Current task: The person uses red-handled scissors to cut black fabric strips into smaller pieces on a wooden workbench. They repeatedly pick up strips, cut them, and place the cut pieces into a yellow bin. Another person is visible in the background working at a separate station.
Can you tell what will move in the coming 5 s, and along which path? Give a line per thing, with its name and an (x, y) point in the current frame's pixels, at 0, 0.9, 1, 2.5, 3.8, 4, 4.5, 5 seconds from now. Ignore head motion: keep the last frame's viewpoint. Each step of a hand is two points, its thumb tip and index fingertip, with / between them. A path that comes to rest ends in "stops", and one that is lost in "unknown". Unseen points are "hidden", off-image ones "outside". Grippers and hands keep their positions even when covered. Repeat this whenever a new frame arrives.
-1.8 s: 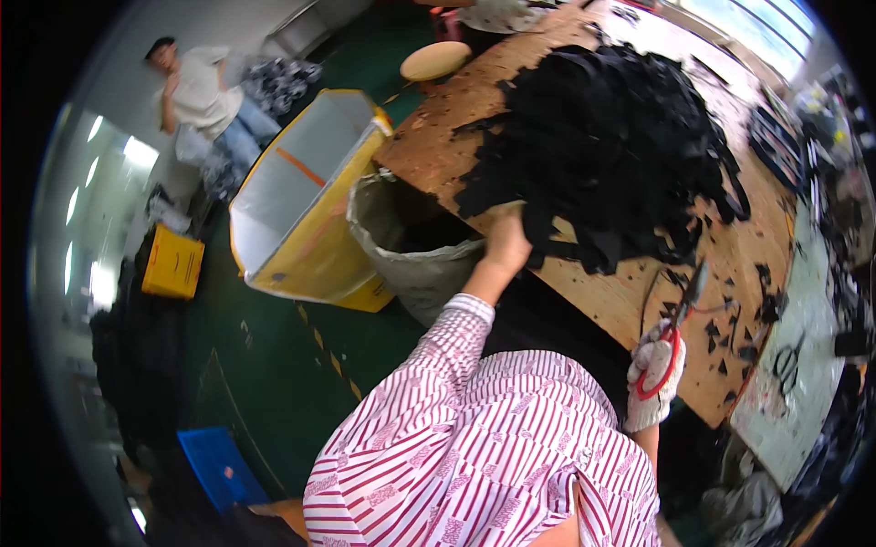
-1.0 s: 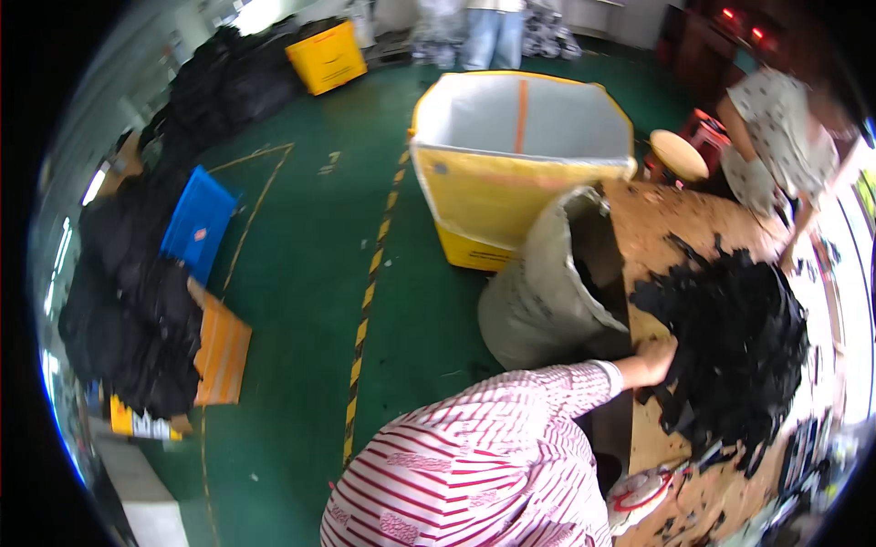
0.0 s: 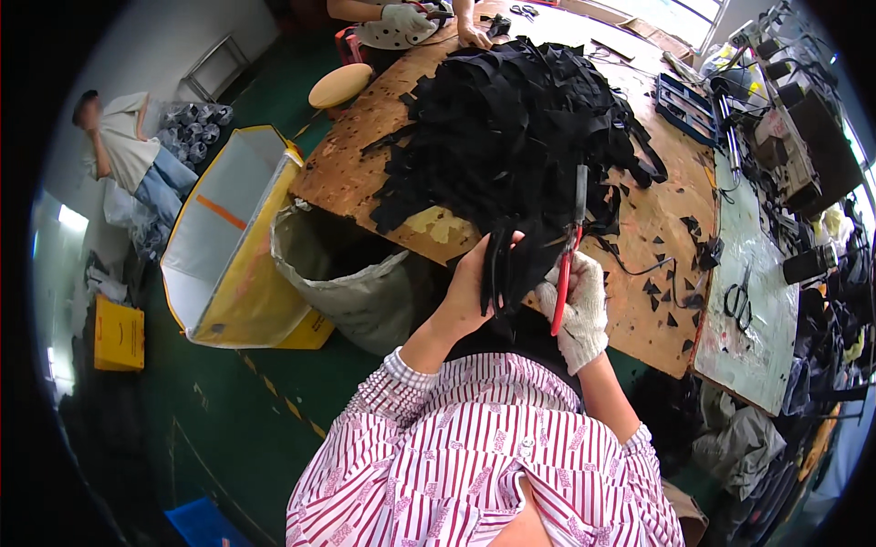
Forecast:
red-handled scissors: (571, 246) (551, 307) (547, 309) (591, 293) (588, 298) (583, 298) (583, 301) (590, 303)
bundle of black fabric strips: (504, 263) (472, 253) (471, 252) (483, 280) (519, 210) (524, 204) (526, 206) (497, 169)
left hand: (522, 276)/(522, 238) (501, 253)/(500, 262) (501, 253)/(500, 262) (476, 271)/(483, 256) (500, 206)/(518, 180) (508, 200)/(520, 175) (509, 199)/(519, 179) (518, 182)/(516, 179)
right hand: (540, 288)/(564, 258) (539, 347)/(551, 321) (538, 350)/(550, 319) (572, 318)/(572, 315) (571, 320)/(570, 317) (567, 321)/(567, 318) (567, 324)/(569, 319) (573, 327)/(573, 324)

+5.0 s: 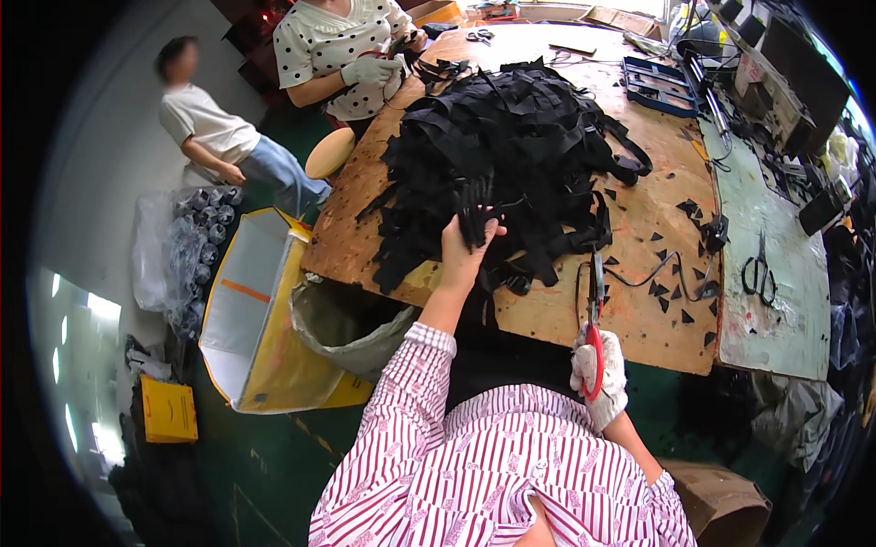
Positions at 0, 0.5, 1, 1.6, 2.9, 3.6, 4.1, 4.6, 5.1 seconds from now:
red-handled scissors: (594, 321) (570, 323) (562, 319) (562, 324) (607, 312) (610, 317) (611, 320) (597, 321) (607, 319)
bundle of black fabric strips: (474, 212) (463, 251) (492, 274) (496, 280) (480, 319) (314, 267) (536, 257) (534, 262) (534, 254)
left hand: (496, 220)/(495, 217) (497, 253)/(494, 251) (525, 277)/(521, 278) (529, 287)/(521, 283) (462, 308)/(482, 300) (335, 251)/(326, 242) (518, 256)/(528, 241) (515, 257)/(525, 248) (532, 267)/(533, 253)
right hand: (581, 349)/(582, 346) (553, 364)/(572, 337) (547, 361)/(570, 320) (545, 365)/(568, 333) (591, 336)/(591, 333) (598, 337)/(597, 333) (596, 339)/(595, 336) (587, 340)/(586, 339) (594, 338)/(595, 335)

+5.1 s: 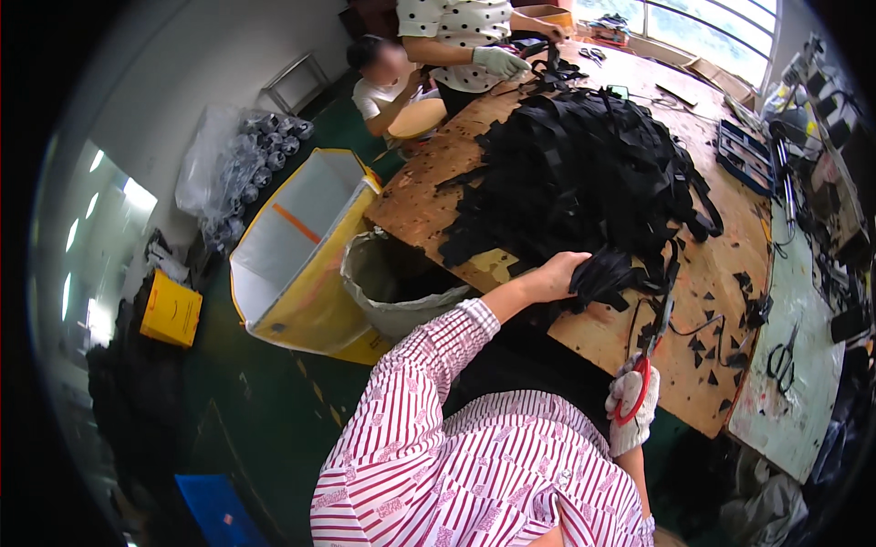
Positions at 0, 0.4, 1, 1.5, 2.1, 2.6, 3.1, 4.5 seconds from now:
red-handled scissors: (647, 356) (670, 330) (668, 327) (624, 347) (608, 353) (608, 349) (608, 345) (638, 326)
bundle of black fabric strips: (601, 275) (613, 316) (613, 323) (554, 278) (553, 279) (565, 295) (566, 306) (572, 334)
left hand: (595, 286)/(600, 273) (611, 318)/(621, 312) (604, 336)/(618, 321) (580, 293)/(578, 289) (581, 292)/(579, 289) (591, 305)/(586, 313) (577, 319)/(577, 319) (571, 326)/(571, 313)
right hand: (631, 369)/(631, 367) (640, 344)/(660, 326) (632, 343)/(660, 327) (593, 383)/(623, 359) (582, 391)/(617, 358) (583, 386)/(616, 353) (586, 380)/(612, 357) (608, 352)/(627, 338)

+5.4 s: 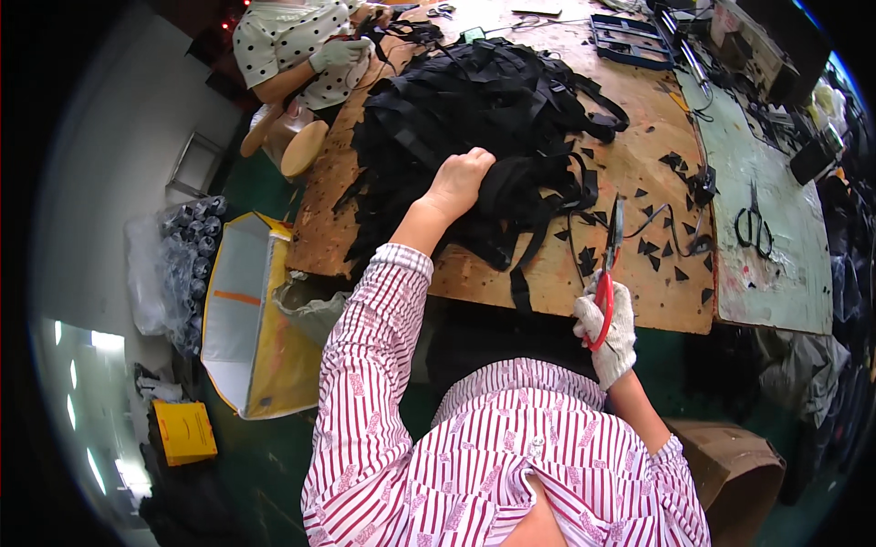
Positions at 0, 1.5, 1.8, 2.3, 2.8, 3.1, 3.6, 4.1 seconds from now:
red-handled scissors: (606, 273) (532, 284) (531, 278) (535, 274) (534, 277) (539, 278) (535, 283) (570, 269)
bundle of black fabric strips: (506, 185) (445, 237) (458, 241) (473, 246) (473, 248) (479, 249) (473, 252) (454, 279)
left hand: (476, 175)/(490, 163) (478, 233)/(473, 226) (493, 245)/(485, 235) (503, 249)/(499, 248) (505, 253)/(500, 251) (506, 261)/(505, 256) (499, 256)/(494, 249) (439, 267)/(443, 243)
right hand: (579, 302)/(595, 287) (521, 338)/(549, 282) (524, 330)/(546, 282) (528, 318)/(541, 292) (529, 316)/(535, 295) (527, 318)/(533, 300) (528, 323)/(530, 307) (555, 295)/(555, 288)

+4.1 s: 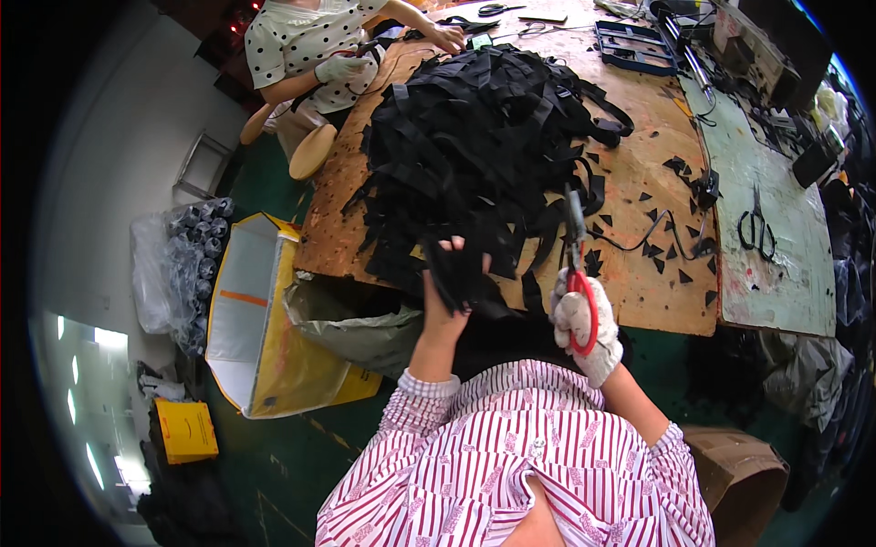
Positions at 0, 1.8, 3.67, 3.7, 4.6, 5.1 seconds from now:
red-handled scissors: (578, 269) (605, 251) (602, 263) (599, 263) (600, 260) (611, 267)
bundle of black fabric strips: (463, 278) (557, 308) (520, 260) (521, 260) (550, 327) (509, 299)
left hand: (449, 265)/(453, 242) (562, 323)/(574, 298) (548, 277)/(546, 269) (548, 278)/(546, 268) (566, 330)/(567, 314) (512, 292)/(518, 268)
right hand: (562, 295)/(562, 288) (581, 275)/(599, 263) (596, 293)/(613, 260) (592, 294)/(611, 261) (585, 293)/(589, 273) (586, 296)/(592, 281)

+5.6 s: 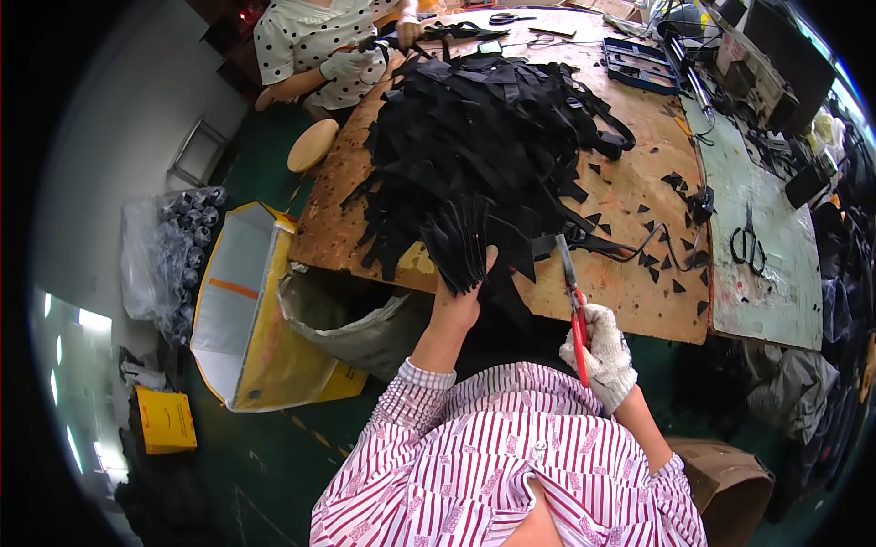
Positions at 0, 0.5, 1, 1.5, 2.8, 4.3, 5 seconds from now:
red-handled scissors: (575, 301) (569, 304) (576, 307) (576, 305) (571, 304) (594, 259) (579, 272)
bundle of black fabric strips: (458, 246) (470, 247) (472, 248) (487, 259) (506, 275) (520, 286) (483, 263)
left hand: (493, 255)/(481, 234) (501, 262)/(493, 243) (508, 259)/(496, 239) (518, 275)/(512, 253) (503, 294)/(500, 248) (511, 279)/(523, 262) (510, 284)/(509, 262)
right hand: (560, 350)/(579, 317) (556, 353)/(576, 317) (572, 353)/(575, 326) (568, 349)/(571, 323) (569, 342)/(571, 325) (561, 298)/(590, 271) (558, 312)/(583, 289)

